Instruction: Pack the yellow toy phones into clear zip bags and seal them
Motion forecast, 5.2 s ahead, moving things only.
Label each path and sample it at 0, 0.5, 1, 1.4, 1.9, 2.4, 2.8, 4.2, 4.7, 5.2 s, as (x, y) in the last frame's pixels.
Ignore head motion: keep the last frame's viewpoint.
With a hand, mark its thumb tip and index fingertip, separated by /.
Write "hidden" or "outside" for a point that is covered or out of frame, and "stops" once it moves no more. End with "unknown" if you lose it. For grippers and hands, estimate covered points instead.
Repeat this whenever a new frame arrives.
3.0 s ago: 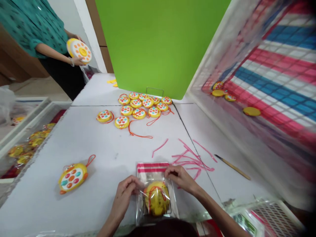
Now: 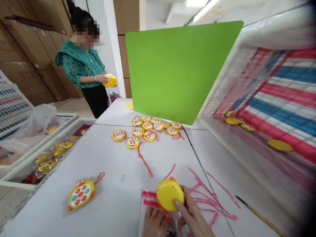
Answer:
yellow toy phone: (170, 195) (167, 212) (165, 227) outside outside (166, 232) (166, 232) hidden hidden hidden
clear bag with pink strip: (158, 217) (155, 216) (163, 220) (161, 234) (162, 236) (162, 231) (163, 231) hidden hidden hidden
yellow toy phone: (172, 130) (172, 130) (172, 130) (172, 130) (172, 130) (172, 130) (172, 130) (172, 130) (170, 131) (169, 139)
pink peel-off strip: hidden hidden hidden (154, 204) (155, 204) (202, 203) hidden hidden hidden hidden
left hand: (167, 218)/(168, 220) (147, 208)/(148, 207) (155, 204)/(155, 215) (154, 208)/(158, 208) (154, 212)/(158, 219) (150, 207)/(150, 211) (151, 209)/(150, 212) (141, 192)/(142, 181) unknown
right hand: (177, 197)/(174, 186) (174, 213)/(168, 202) unknown

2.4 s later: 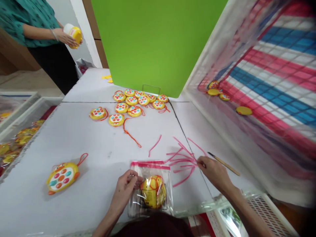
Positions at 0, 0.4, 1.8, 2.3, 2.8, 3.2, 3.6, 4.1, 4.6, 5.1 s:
yellow toy phone: (158, 104) (158, 104) (158, 104) (156, 105) (155, 113) (155, 123) (153, 127) (153, 129) (151, 131) (149, 130)
left hand: (139, 175)/(139, 178) (139, 176)/(139, 179) (130, 164)/(130, 155) unknown
right hand: (200, 162)/(197, 164) (162, 172)/(161, 171) (162, 120)/(162, 113) (154, 107)/(156, 101) (158, 117)/(153, 111) (156, 127)/(153, 119) (155, 132)/(151, 122) (156, 133)/(150, 124) (154, 134)/(148, 126) (152, 133)/(148, 125)

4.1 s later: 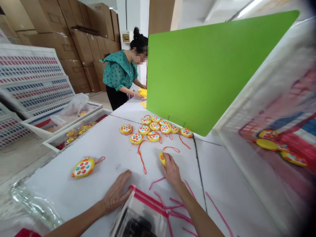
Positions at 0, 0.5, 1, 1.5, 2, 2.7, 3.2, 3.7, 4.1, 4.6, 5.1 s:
yellow toy phone: (163, 159) (161, 160) (160, 158) (159, 158) (173, 152) (167, 170) (165, 191) (171, 180) (168, 177) (171, 183) (181, 193)
left hand: (130, 187)/(132, 173) (130, 187)/(133, 173) (133, 192)/(135, 175) (132, 190)/(134, 174) (129, 188)/(131, 173) (132, 189)/(135, 176) (152, 224)/(157, 216) (152, 221)/(156, 212) (150, 219)/(156, 208) (149, 218)/(153, 211) (148, 218)/(152, 197)
right hand: (165, 165)/(162, 153) (164, 166)/(160, 154) (163, 164)/(161, 153) (163, 164)/(160, 153) (172, 156)/(173, 148) (168, 178)/(167, 166) (166, 195)/(166, 184) (173, 182)/(174, 172) (170, 180)/(171, 171) (175, 187)/(176, 177) (186, 197)/(185, 185)

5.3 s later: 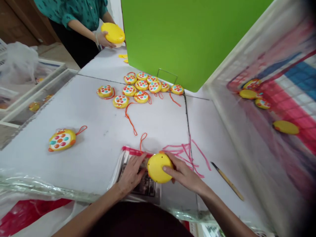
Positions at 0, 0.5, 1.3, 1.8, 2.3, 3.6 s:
yellow toy phone: (160, 168) (154, 151) (147, 164) (147, 182) (148, 179) (149, 177)
pink peel-off strip: hidden hidden hidden (136, 156) (143, 155) (200, 155)
left hand: (144, 167)/(147, 155) (144, 170)/(147, 170) (135, 158)/(136, 162) (137, 158)/(141, 160) (136, 162)/(140, 163) (134, 160)/(135, 164)
right hand: (164, 167)/(160, 154) (159, 157)/(158, 144) (155, 161)/(148, 151) (141, 159)/(139, 161) (153, 151)/(151, 153) (216, 156)/(214, 157)

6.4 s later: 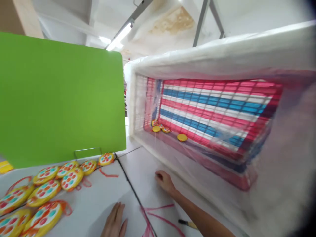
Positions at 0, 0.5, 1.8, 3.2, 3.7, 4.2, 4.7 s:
yellow toy phone: (182, 137) (182, 137) (143, 146) (106, 185) stops
yellow toy phone: (156, 129) (156, 129) (156, 129) (156, 129) (156, 129) (156, 129) (153, 139)
yellow toy phone: (161, 126) (161, 126) (161, 126) (161, 126) (161, 126) (144, 137) (129, 173)
translucent plastic crate liner: (178, 156) (180, 155) (170, 148) stops
right hand: (157, 176)/(153, 174) (166, 161)/(164, 161) (146, 144)/(146, 140) (152, 134)/(152, 133) (152, 134)/(153, 133) (139, 153)/(138, 155) (152, 136)/(150, 135)

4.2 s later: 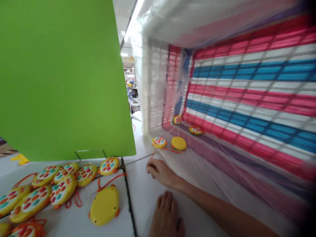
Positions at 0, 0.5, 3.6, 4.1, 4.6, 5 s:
yellow toy phone: (179, 143) (175, 142) (134, 167) stops
yellow toy phone: (159, 142) (126, 215) stops
yellow toy phone: (177, 119) (177, 119) (177, 119) (177, 119) (177, 119) (175, 134)
translucent plastic crate liner: (200, 161) (200, 161) (195, 146) (197, 148) (199, 151) (204, 156)
right hand: (150, 168)/(148, 172) (172, 140)/(169, 138) (183, 142)/(184, 141) unknown

